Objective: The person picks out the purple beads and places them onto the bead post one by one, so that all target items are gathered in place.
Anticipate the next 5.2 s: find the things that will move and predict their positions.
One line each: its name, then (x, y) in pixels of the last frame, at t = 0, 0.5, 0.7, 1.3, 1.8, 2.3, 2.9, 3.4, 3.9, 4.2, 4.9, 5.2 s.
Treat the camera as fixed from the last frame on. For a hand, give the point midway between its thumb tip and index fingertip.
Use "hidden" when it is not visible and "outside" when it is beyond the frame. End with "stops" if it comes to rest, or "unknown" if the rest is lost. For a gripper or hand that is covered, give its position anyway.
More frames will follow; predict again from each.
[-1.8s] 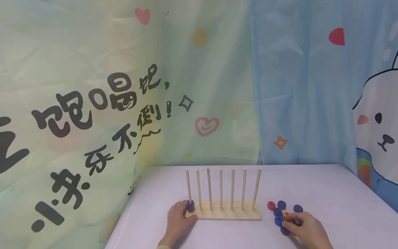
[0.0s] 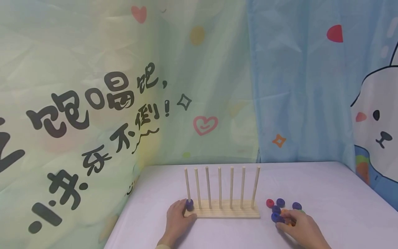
purple bead: (280, 220) (276, 216) (273, 215) (263, 215) (254, 220) (248, 224) (240, 227) (236, 228) (234, 225) (234, 219) (223, 205) (218, 199)
right hand: (279, 216) (277, 212) (275, 212) (264, 212) (254, 219) (248, 221) (241, 223) (237, 225) (234, 221) (235, 216) (225, 202) (221, 196)

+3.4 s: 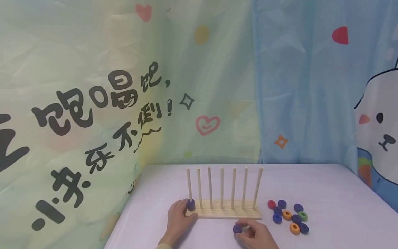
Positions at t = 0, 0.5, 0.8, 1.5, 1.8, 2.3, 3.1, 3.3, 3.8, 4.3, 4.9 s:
purple bead: (238, 229) (236, 225) (236, 219) (225, 205) (221, 199) (216, 196) (202, 189) (202, 185) (198, 178) (195, 172) (192, 166)
right hand: (239, 226) (236, 222) (237, 217) (227, 203) (223, 197) (218, 194) (205, 187) (205, 183) (202, 176) (198, 170) (195, 164)

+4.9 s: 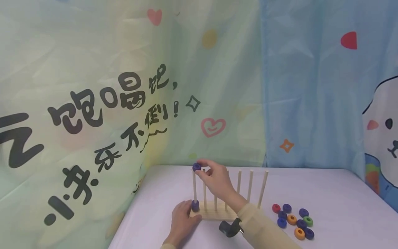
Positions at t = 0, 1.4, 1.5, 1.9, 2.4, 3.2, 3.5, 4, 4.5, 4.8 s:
purple bead: (197, 167) (194, 176) (195, 200) stops
right hand: (201, 165) (198, 170) (198, 170) (198, 170) (201, 176) (208, 192) (213, 200) (221, 209) (229, 215) (233, 218)

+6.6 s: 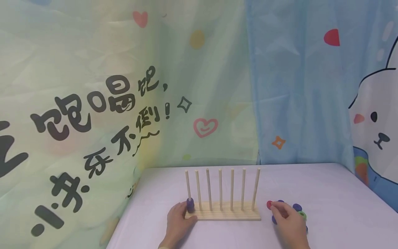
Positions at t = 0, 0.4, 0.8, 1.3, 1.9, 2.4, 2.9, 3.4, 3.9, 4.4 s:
purple bead: (302, 228) (302, 228) (302, 228) (302, 228) (302, 228) (303, 226) (304, 225) (304, 215) (293, 212) (276, 213)
right hand: (274, 203) (295, 203) (304, 204) (310, 212) (304, 218) (304, 225) (305, 224) (304, 211) (294, 207) (278, 209)

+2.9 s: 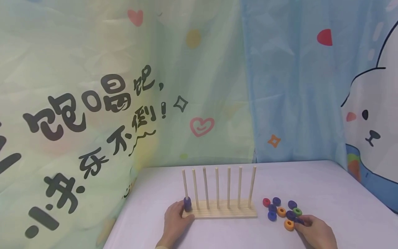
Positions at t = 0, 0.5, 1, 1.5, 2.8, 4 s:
purple bead: (298, 221) (299, 211) (288, 209) (272, 209) (238, 225) (217, 218)
right hand: (300, 221) (299, 208) (289, 204) (274, 206) (240, 222) (219, 214)

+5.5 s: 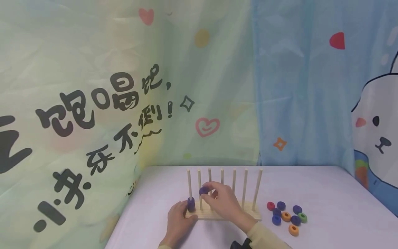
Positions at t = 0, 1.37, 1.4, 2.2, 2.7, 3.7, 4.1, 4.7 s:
purple bead: (203, 191) (200, 163) (200, 163) (194, 165) (190, 167) (190, 171) (191, 196) (191, 196)
right hand: (207, 189) (204, 162) (204, 161) (198, 164) (194, 166) stops

